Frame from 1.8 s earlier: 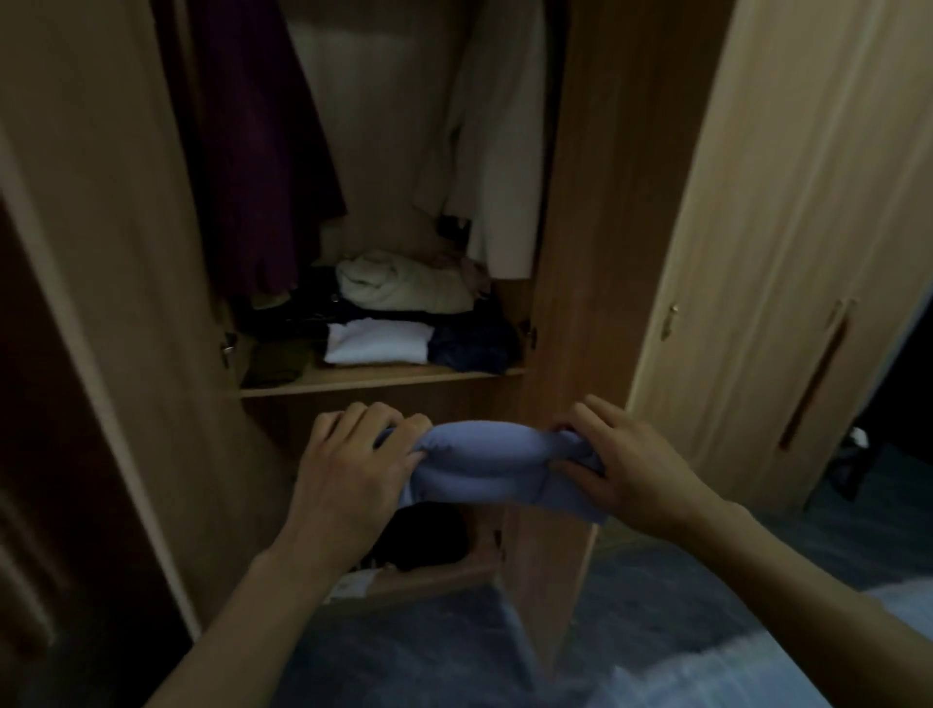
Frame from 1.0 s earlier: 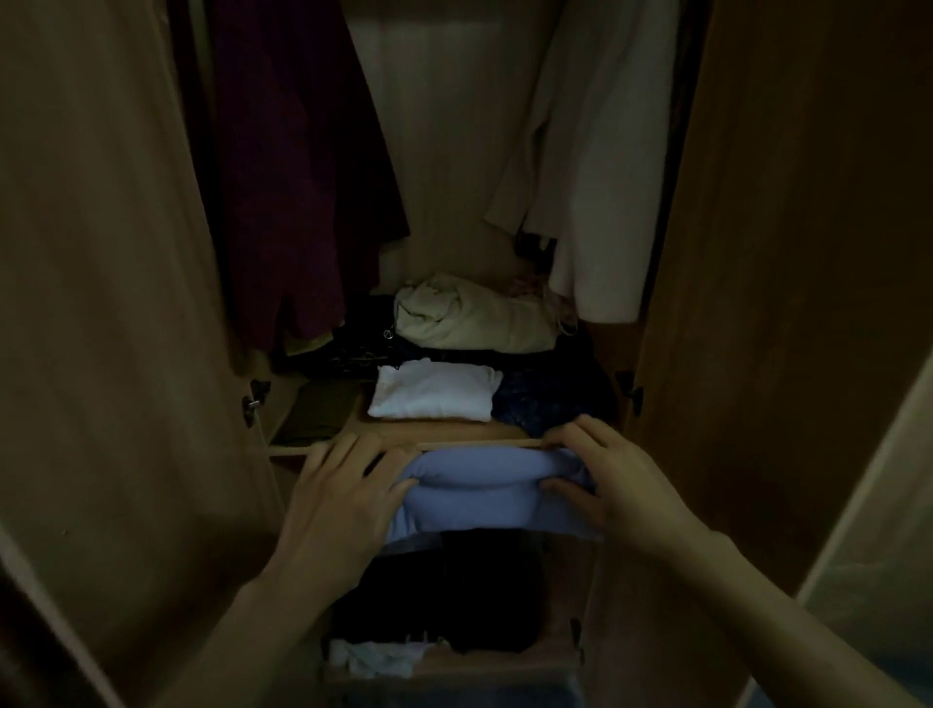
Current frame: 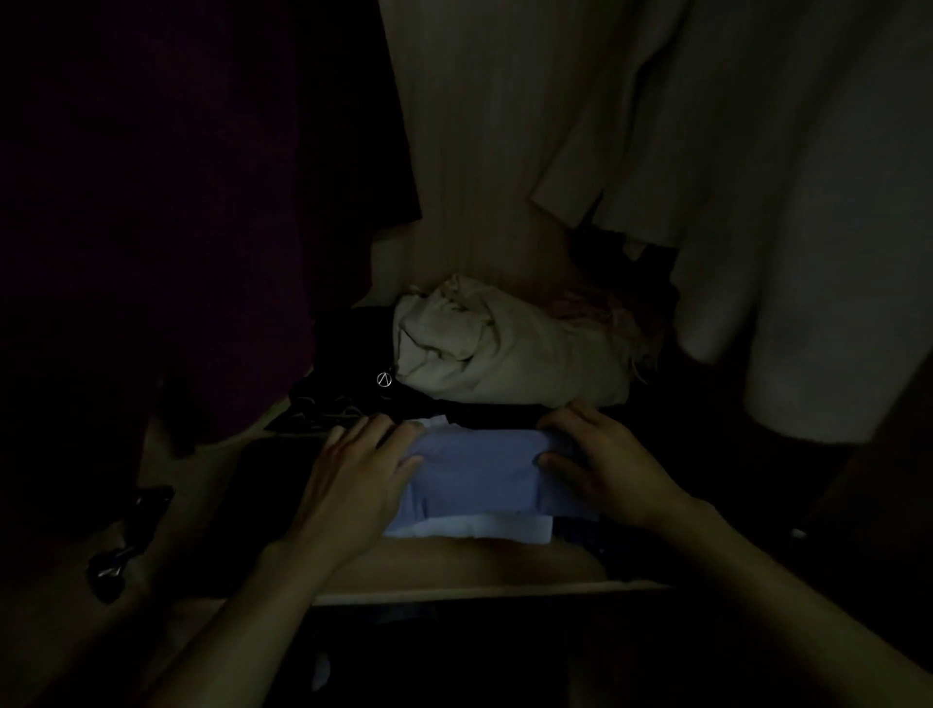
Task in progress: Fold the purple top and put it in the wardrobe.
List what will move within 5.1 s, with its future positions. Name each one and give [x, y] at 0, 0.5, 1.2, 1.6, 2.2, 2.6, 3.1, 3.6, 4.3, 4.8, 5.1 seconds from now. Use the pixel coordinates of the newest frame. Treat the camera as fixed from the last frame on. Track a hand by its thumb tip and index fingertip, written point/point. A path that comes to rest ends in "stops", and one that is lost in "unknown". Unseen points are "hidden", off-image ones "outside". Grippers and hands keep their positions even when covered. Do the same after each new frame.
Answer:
folded purple top: [481, 473] [469, 447] [464, 451] [463, 443] [469, 457] stops
light wooden wardrobe door: [882, 540] [882, 540] [882, 540] [882, 540] [882, 540] [882, 540] [882, 540] [882, 540] [882, 540] outside outside
left hand: [414, 451]/[423, 442] [430, 440]/[429, 416] [447, 450]/[447, 423] [452, 465]/[444, 448] [551, 460]/[518, 406] [697, 692]/[597, 524] unknown
right hand: [539, 453]/[539, 430] [516, 419]/[519, 410] [480, 456]/[481, 427] [497, 455]/[503, 426] [663, 490]/[651, 420] [863, 696]/[797, 545] unknown

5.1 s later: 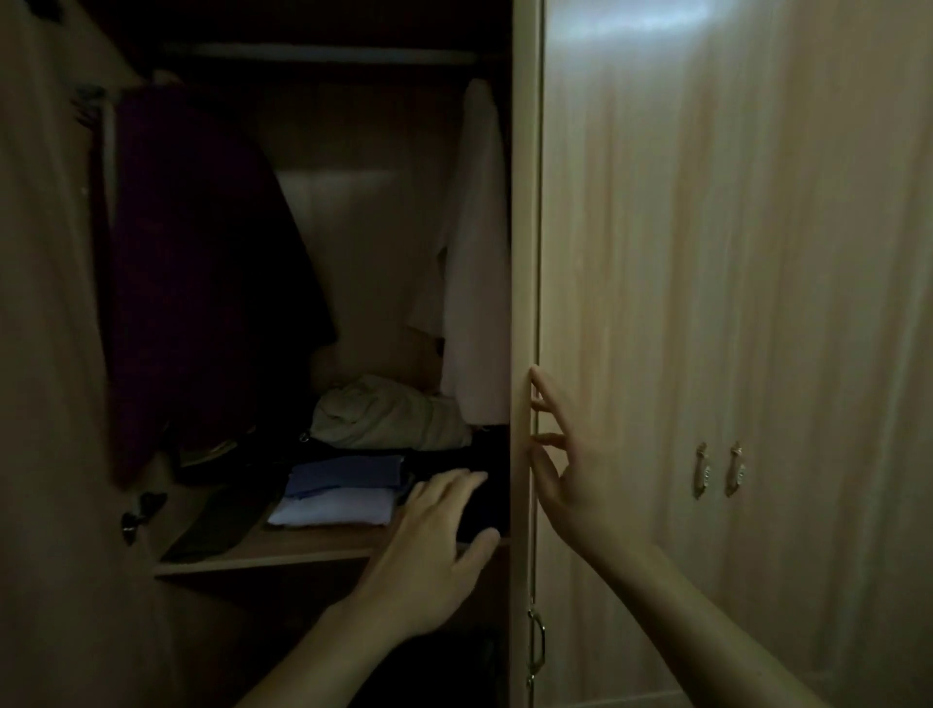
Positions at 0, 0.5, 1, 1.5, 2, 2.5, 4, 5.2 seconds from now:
light wooden wardrobe door: [525, 343] [481, 323] [450, 306] [434, 323] [430, 333] [434, 331] [377, 324] [377, 324]
left hand: [497, 520]/[486, 461] [394, 496]/[394, 439] [339, 463]/[337, 417] [323, 450]/[322, 408] [320, 439]/[316, 398] [324, 427]/[328, 388] [224, 434]/[213, 405] outside
right hand: [522, 441]/[533, 370] [394, 428]/[406, 359] [340, 432]/[348, 355] [337, 427]/[357, 338] [329, 429]/[356, 345] [337, 427]/[357, 347] [260, 413]/[277, 368] outside

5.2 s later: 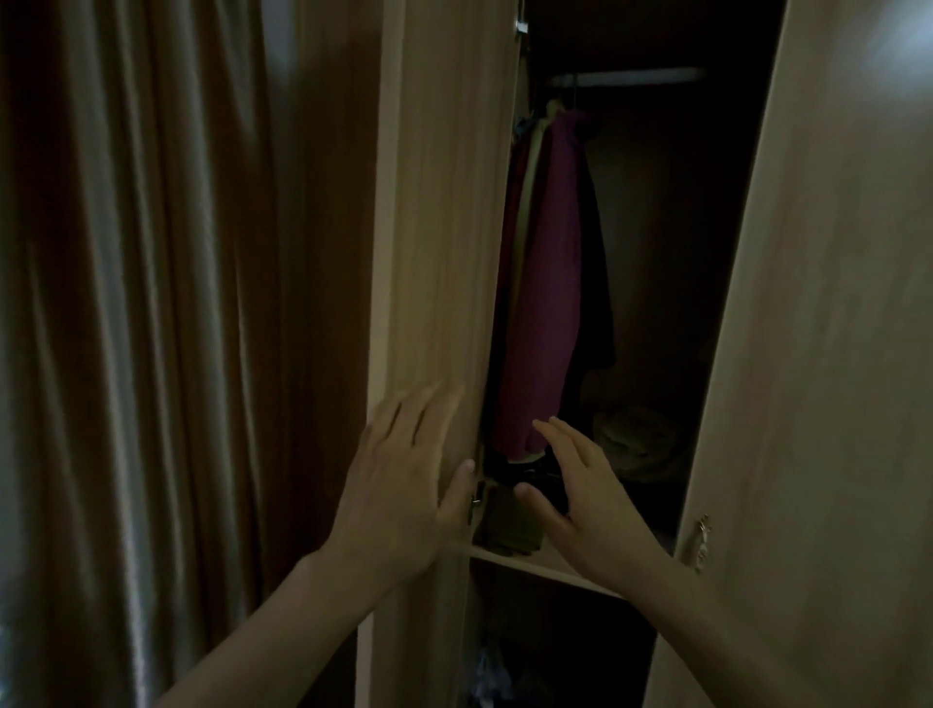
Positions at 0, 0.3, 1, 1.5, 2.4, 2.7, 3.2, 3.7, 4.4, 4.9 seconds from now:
light wooden wardrobe door: [824, 365] [824, 365] [824, 365] [824, 365] [824, 365] [824, 365] [824, 365] [848, 349] stops
light wooden wardrobe door: [430, 336] [431, 340] [458, 351] [534, 350] [599, 339] [596, 341] [586, 339] [585, 329] [577, 332] [579, 337]
left hand: [477, 457]/[454, 381] [439, 449]/[377, 365] [434, 464]/[423, 379] [542, 442]/[574, 406] [679, 475]/[700, 404] [677, 477]/[702, 404] [671, 474]/[696, 407] [671, 474]/[693, 402] [662, 447]/[685, 394] [662, 441]/[684, 393]
right hand: [519, 485]/[538, 415] [499, 493]/[514, 421] [534, 520]/[544, 461] [613, 504]/[614, 448] [702, 484]/[720, 423] [696, 468]/[718, 413] [699, 449]/[716, 397] [700, 437]/[765, 377] [715, 461]/[750, 392] [712, 459]/[748, 394]

